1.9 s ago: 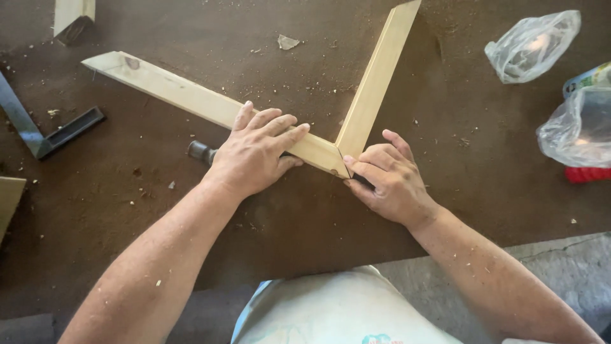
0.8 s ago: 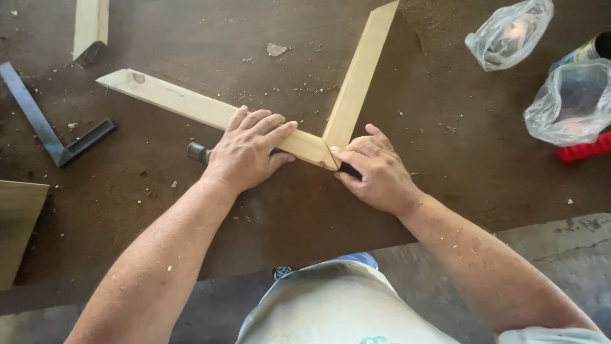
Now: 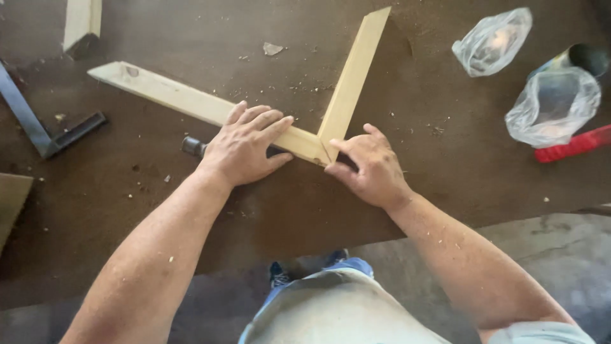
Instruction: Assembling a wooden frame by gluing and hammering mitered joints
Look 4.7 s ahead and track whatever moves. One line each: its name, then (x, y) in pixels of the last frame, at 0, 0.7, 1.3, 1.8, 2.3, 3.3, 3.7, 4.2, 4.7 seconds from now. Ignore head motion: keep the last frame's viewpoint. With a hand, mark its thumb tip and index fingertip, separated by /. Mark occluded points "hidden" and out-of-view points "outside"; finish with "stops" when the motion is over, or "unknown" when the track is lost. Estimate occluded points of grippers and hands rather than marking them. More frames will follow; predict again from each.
long mitered wooden strip: (210, 109) (200, 105) (263, 126) (227, 112) stops
short mitered wooden strip: (353, 78) (353, 78) (353, 78) (353, 78) (353, 78) (366, 81) (382, 85) (400, 86) (406, 83)
red glue bottle: (575, 145) (575, 145) (575, 145) (584, 138) (483, 223) (277, 256) (290, 235) (303, 198) (325, 189)
left hand: (290, 159)/(290, 121) (282, 158)/(281, 121) (297, 135)/(286, 102) (495, 228)/(497, 197) (497, 269)/(474, 207) (255, 296)/(241, 272) (281, 262)/(260, 248) (348, 210)/(315, 190) (390, 195)/(355, 165)
right hand: (327, 164)/(332, 141) (345, 144)/(346, 146) (506, 187)/(512, 170) outside (551, 223)/(549, 197) (363, 138)/(329, 127) (363, 147)/(362, 123) (395, 137)/(393, 115) (399, 135)/(402, 113)

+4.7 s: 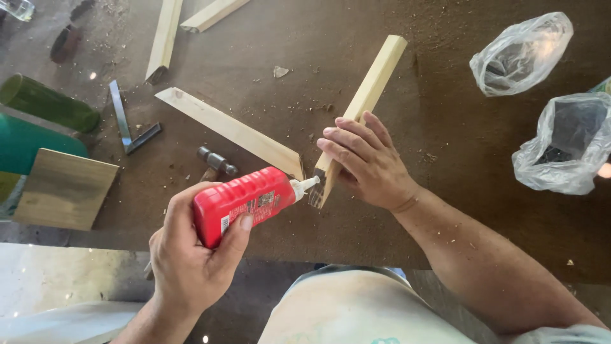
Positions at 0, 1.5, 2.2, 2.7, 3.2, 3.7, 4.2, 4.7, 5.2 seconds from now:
short mitered wooden strip: (363, 107) (363, 90) (365, 82) (364, 83) (364, 82) (360, 85) (359, 86) (368, 78) (367, 86)
red glue bottle: (250, 203) (210, 157) (191, 160) (175, 187) (182, 182) (177, 173) (187, 167) (116, 214) (195, 242)
left hand: (243, 219)/(211, 190) (189, 187)/(146, 149) (175, 192)/(128, 147) (167, 220)/(117, 174) (175, 216)/(125, 170) (173, 208)/(124, 165) (189, 200)/(143, 159) (108, 243)/(97, 215) (168, 258)/(191, 235)
right hand: (329, 161)/(320, 141) (332, 133)/(330, 84) (337, 120)/(326, 76) (339, 116)/(327, 74) (336, 121)/(325, 77) (330, 122)/(322, 83) (331, 124)/(321, 85) (350, 105)/(346, 57) (352, 115)/(333, 74)

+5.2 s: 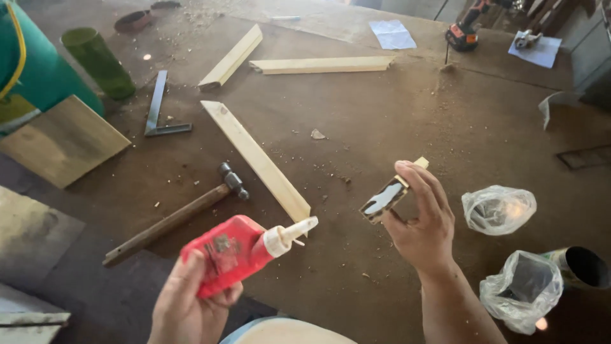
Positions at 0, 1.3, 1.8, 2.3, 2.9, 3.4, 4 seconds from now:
short mitered wooden strip: (399, 184) (401, 214) (427, 198) (408, 198) (386, 205) (386, 209) (388, 211)
red glue bottle: (234, 253) (316, 166) (351, 119) stops
left hand: (198, 258)/(220, 245) (321, 178)/(320, 168) (360, 128)/(357, 117) (354, 131)/(345, 115) (376, 204)/(382, 217) (390, 202)/(383, 201) (381, 207)/(386, 199)
right hand: (392, 203)/(399, 171) (382, 238)/(402, 208) (415, 230)/(420, 212) (392, 226)/(397, 208) (370, 230)/(380, 211) (364, 228)/(394, 208) (412, 203)/(375, 207)

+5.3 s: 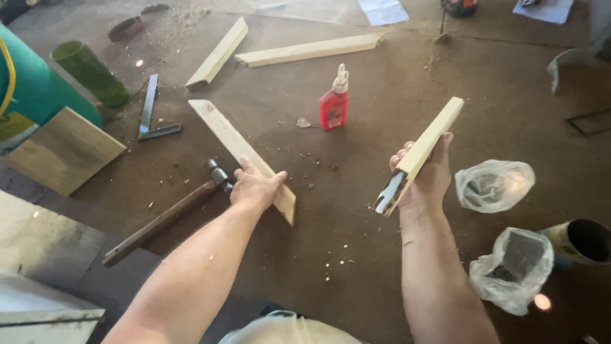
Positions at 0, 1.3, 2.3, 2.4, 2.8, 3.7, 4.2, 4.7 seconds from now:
long mitered wooden strip: (243, 155) (261, 67) (251, 41) (255, 43) (243, 50) (245, 52) (181, 105) (175, 154)
short mitered wooden strip: (423, 151) (408, 150) (439, 145) (439, 147) (438, 142) (427, 144) (403, 140) (344, 180)
left hand: (285, 176)/(242, 162) (312, 156)/(263, 118) (354, 144)/(309, 102) (356, 144)/(310, 102) (346, 147)/(303, 110) (352, 151)/(312, 109) (268, 171)/(226, 144) (218, 212)/(197, 199)
right hand: (451, 136)/(423, 141) (434, 130)/(406, 136) (464, 133)/(446, 120) (465, 134)/(446, 121) (466, 138)/(455, 132) (448, 145)/(439, 135) (421, 146)/(421, 133) (338, 173)/(365, 166)

